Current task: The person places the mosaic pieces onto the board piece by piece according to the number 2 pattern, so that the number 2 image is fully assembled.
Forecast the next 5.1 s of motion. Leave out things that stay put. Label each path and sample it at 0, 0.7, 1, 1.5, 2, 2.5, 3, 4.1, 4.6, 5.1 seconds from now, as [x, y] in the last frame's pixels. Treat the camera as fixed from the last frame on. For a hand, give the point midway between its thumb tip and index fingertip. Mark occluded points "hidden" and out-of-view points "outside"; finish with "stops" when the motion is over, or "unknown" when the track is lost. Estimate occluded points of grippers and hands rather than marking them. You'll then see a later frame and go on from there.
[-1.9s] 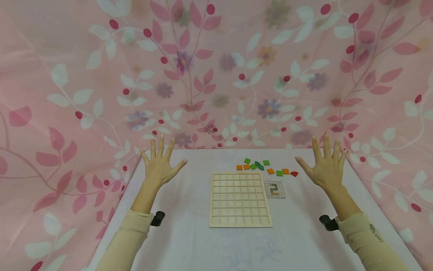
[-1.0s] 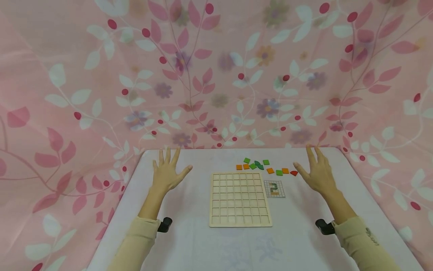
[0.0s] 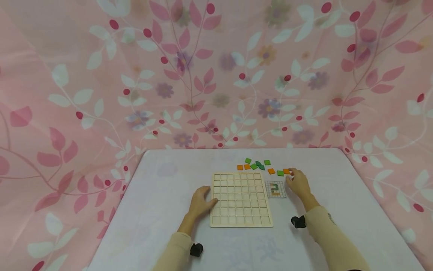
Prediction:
orange square tile: [286, 172] [285, 172] [285, 174] [285, 174] [263, 169] [282, 172] [287, 172] stops
right hand: [288, 174] [284, 174] [285, 175] [282, 176] [264, 170] [280, 171] [261, 168] [264, 172] [264, 169] [266, 172]

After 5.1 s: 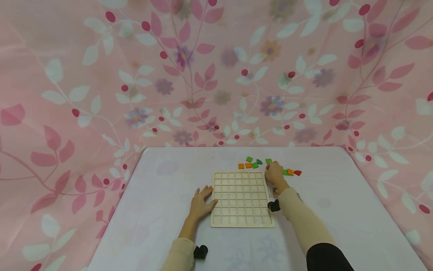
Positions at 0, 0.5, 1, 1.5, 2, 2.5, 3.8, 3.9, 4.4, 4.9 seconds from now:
dark green quarter-circle tile: [267, 169] [267, 169] [269, 169] [272, 171] [254, 177] [248, 180] stops
right hand: [268, 171] [268, 170] [266, 174] [268, 176] [251, 179] [246, 182] [242, 182] [244, 180] [258, 175] [257, 168]

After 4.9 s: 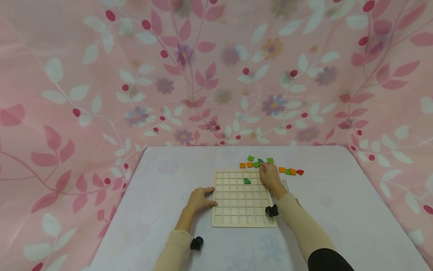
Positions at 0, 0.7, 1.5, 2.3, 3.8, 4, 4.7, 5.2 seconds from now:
light green square tile: [256, 165] [260, 165] [261, 165] [239, 182] stops
right hand: [259, 167] [259, 165] [257, 166] [236, 183] [237, 185] [238, 184] [250, 171] [249, 165]

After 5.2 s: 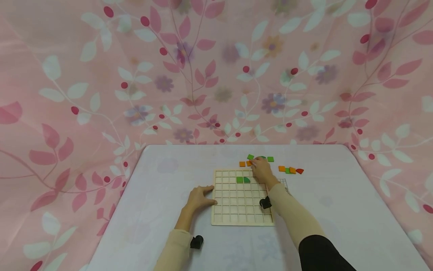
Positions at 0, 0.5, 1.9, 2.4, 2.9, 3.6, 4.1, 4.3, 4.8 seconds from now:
orange square tile: [249, 163] [254, 163] [254, 163] [233, 180] stops
right hand: [249, 164] [251, 166] [250, 165] [231, 181] [229, 183] [253, 166] [264, 161] [266, 161] [269, 164]

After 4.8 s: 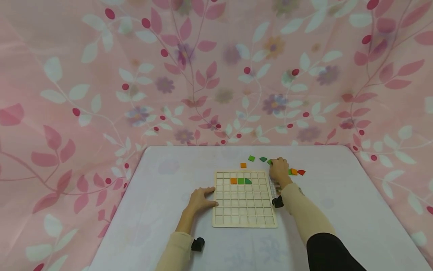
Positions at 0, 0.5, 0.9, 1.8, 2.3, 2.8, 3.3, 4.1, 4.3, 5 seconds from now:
light green square tile: [270, 162] [263, 165] [248, 183] [247, 187] stops
right hand: [270, 165] [263, 167] [248, 183] [244, 189] [244, 190] [250, 187] [281, 170] [258, 163] [263, 164] [267, 167]

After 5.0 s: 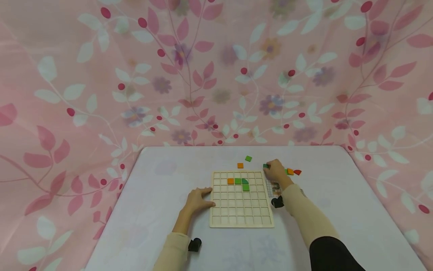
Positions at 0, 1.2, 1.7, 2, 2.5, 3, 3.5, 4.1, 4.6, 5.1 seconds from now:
dark green quarter-circle tile: [266, 166] [262, 170] [250, 189] [245, 192] stops
right hand: [264, 167] [260, 172] [247, 190] [242, 194] [243, 196] [243, 197] [253, 188] [287, 173] [290, 172] [282, 169]

